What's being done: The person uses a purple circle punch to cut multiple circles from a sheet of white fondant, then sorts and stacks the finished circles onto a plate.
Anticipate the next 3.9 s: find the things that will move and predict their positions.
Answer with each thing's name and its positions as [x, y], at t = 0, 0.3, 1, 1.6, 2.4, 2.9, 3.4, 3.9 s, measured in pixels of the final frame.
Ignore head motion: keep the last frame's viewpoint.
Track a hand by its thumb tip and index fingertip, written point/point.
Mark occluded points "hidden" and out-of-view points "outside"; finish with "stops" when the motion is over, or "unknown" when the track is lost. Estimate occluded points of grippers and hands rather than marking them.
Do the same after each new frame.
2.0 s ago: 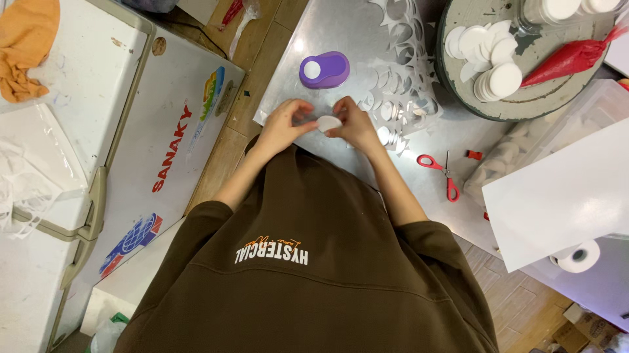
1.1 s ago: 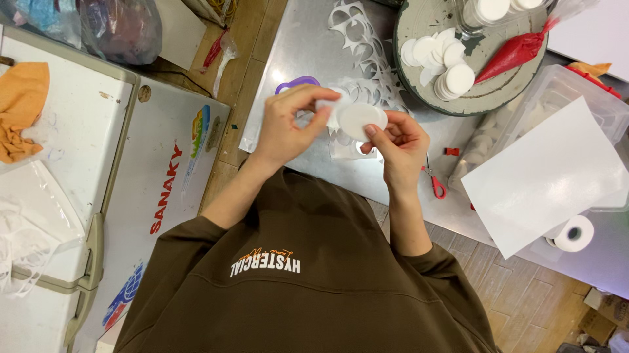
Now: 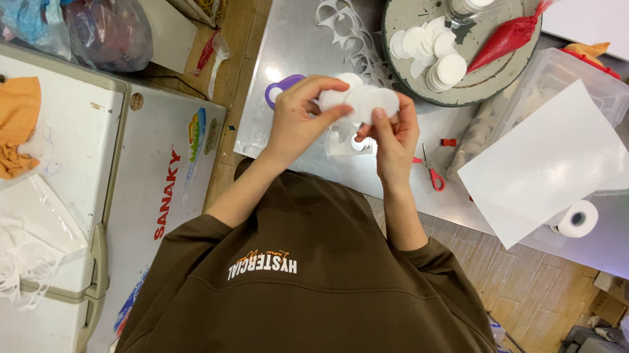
stack of white circles: [360, 101] [374, 94] [418, 44] outside outside outside outside outside
left hand: [348, 108]/[346, 89] [364, 104]/[377, 70] [402, 59]/[430, 12] outside outside outside outside outside
right hand: [379, 108]/[381, 96] [387, 101]/[384, 76] [414, 68]/[430, 31] [433, 110]/[448, 90] outside outside outside outside

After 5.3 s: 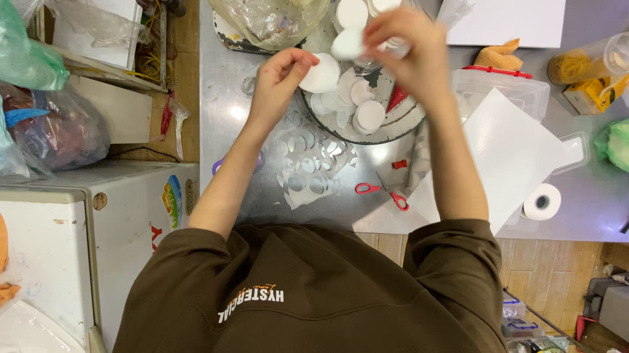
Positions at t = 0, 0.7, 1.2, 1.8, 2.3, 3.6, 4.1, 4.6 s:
stack of white circles: [319, 73] [323, 89] [308, 95] [370, 39] [379, 43] hidden hidden hidden
left hand: [308, 63]/[315, 63] [319, 86]/[319, 83] [308, 93]/[300, 88] [373, 30]/[380, 15] [368, 25]/[384, 11] [274, 183]/[273, 178] [262, 240]/[260, 234] [164, 291]/[161, 287]
right hand: [367, 55]/[375, 48] [398, 27]/[402, 15] [373, 44]/[381, 27] [413, 31]/[420, 19] [454, 124]/[459, 114] [501, 227]/[537, 235] [313, 199]/[313, 193] [268, 238]/[265, 236]

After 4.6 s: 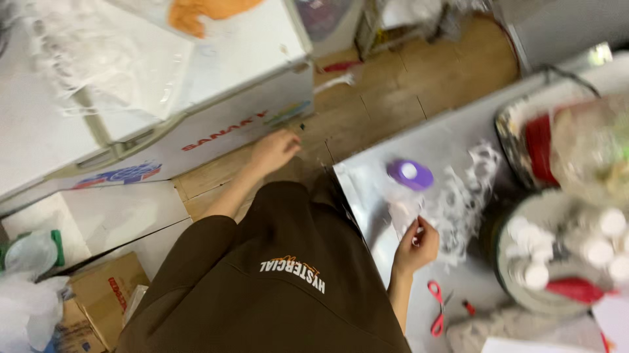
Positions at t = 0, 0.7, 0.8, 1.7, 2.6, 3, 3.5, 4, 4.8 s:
glossy white sheet: [536, 347] [536, 347] [536, 347] [536, 347] [536, 347] [536, 347] [536, 347] outside [465, 262]
glossy white sheet: hidden [137, 36] [137, 36] [150, 48] [292, 83] [377, 99] [489, 166] [525, 242] [499, 283]
clear plastic sleeve of sheets: [133, 64] [150, 52] [150, 56] [149, 59] [168, 57] [243, 62] stops
left hand: [296, 150]/[295, 144] [195, 84]/[183, 69] [194, 82]/[188, 76] [188, 83]/[188, 75] [194, 69]/[176, 46] [249, 57]/[233, 41] [422, 184]/[433, 159] [476, 212]/[480, 204] [484, 252]/[489, 237]
right hand: [416, 221]/[419, 218] [209, 86]/[205, 77] [207, 83]/[207, 77] [201, 84]/[206, 86] [353, 111]/[357, 107] [432, 168]/[439, 166] [442, 251]/[455, 245] outside [424, 307]/[419, 301]

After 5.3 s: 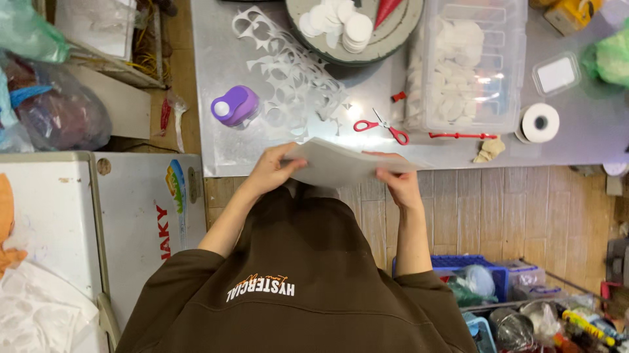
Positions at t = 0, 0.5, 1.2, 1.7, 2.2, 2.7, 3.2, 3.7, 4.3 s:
glossy white sheet: [344, 164] [308, 135] [320, 144] [322, 140] [309, 134] [325, 122] [314, 136] [309, 127] [320, 135]
glossy white sheet: [344, 164] [296, 140] [300, 150] [300, 145] [292, 138] [309, 126] [293, 146] [288, 137] [299, 139]
left hand: [302, 163]/[305, 150] [262, 142]/[253, 134] [260, 145]/[243, 135] [255, 153]/[247, 152] [258, 149]/[252, 144] [272, 138]/[267, 125] [244, 116]/[241, 99] [231, 89]/[231, 89] [264, 146]/[249, 137]
right hand: [378, 168]/[383, 151] [326, 149]/[326, 135] [331, 153]/[333, 137] [336, 152]/[335, 141] [319, 152]/[319, 145] [333, 137]/[334, 134] [323, 149]/[323, 142] [319, 142]/[319, 136] [326, 138]/[324, 131]

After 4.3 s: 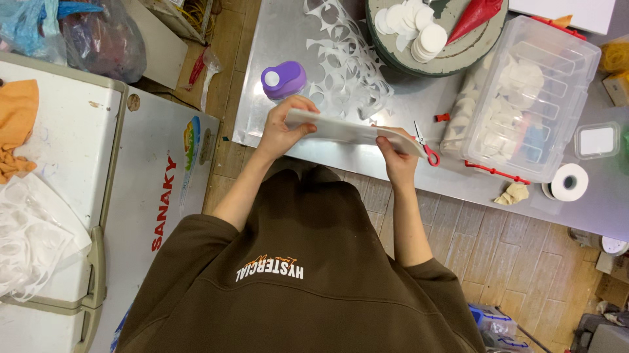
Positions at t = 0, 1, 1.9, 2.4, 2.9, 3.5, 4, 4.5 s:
purple circle punch: [283, 79] [283, 79] [283, 79] [283, 79] [288, 90] [304, 107] [304, 102] [310, 101]
glossy white sheet: [354, 131] [355, 144] [375, 173] [395, 196] [353, 187] [360, 170] [347, 164] [339, 167]
glossy white sheet: [354, 131] [355, 144] [375, 173] [395, 196] [353, 187] [360, 170] [347, 164] [339, 167]
white scraps with punched holes: [346, 65] [346, 65] [346, 65] [360, 80] [340, 75] stops
left hand: [318, 129]/[308, 115] [324, 127]/[316, 103] [321, 170]/[320, 169] [354, 82]/[346, 82] [292, 106]/[284, 78] [307, 126]/[314, 107] [314, 84]/[307, 87] [312, 82]/[306, 93]
right hand: [378, 139]/[379, 131] [394, 141]/[395, 135] [391, 182]/[393, 174] [398, 211]/[398, 206] [368, 191]/[366, 185] [377, 174]/[377, 173] [365, 164]/[364, 164] [357, 165]/[357, 166]

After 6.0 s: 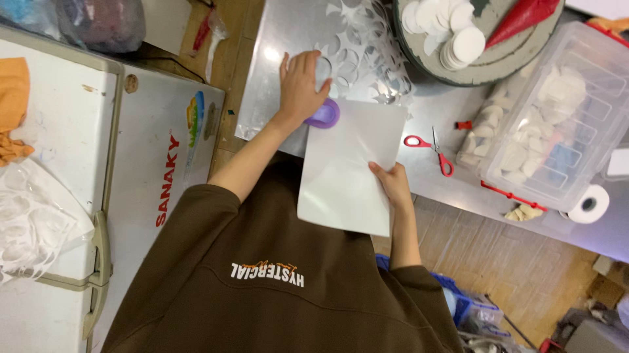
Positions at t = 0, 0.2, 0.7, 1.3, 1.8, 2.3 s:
purple circle punch: [322, 113] [320, 116] [324, 120] [315, 120] [310, 121] [314, 112]
glossy white sheet: [351, 165] [350, 165] [353, 168] [352, 164] [379, 172] [373, 148]
glossy white sheet: [351, 165] [350, 165] [353, 168] [352, 164] [379, 172] [373, 148]
left hand: [329, 81]/[318, 52] [332, 84]/[323, 60] [328, 89]/[318, 86] [314, 88]/[314, 93] [317, 90]/[313, 97] [313, 81]/[307, 85]
right hand: [371, 164]/[371, 164] [370, 165]/[370, 166] [370, 168]/[370, 167] [369, 164]/[367, 164] [397, 173]/[396, 173] [391, 158]/[393, 156]

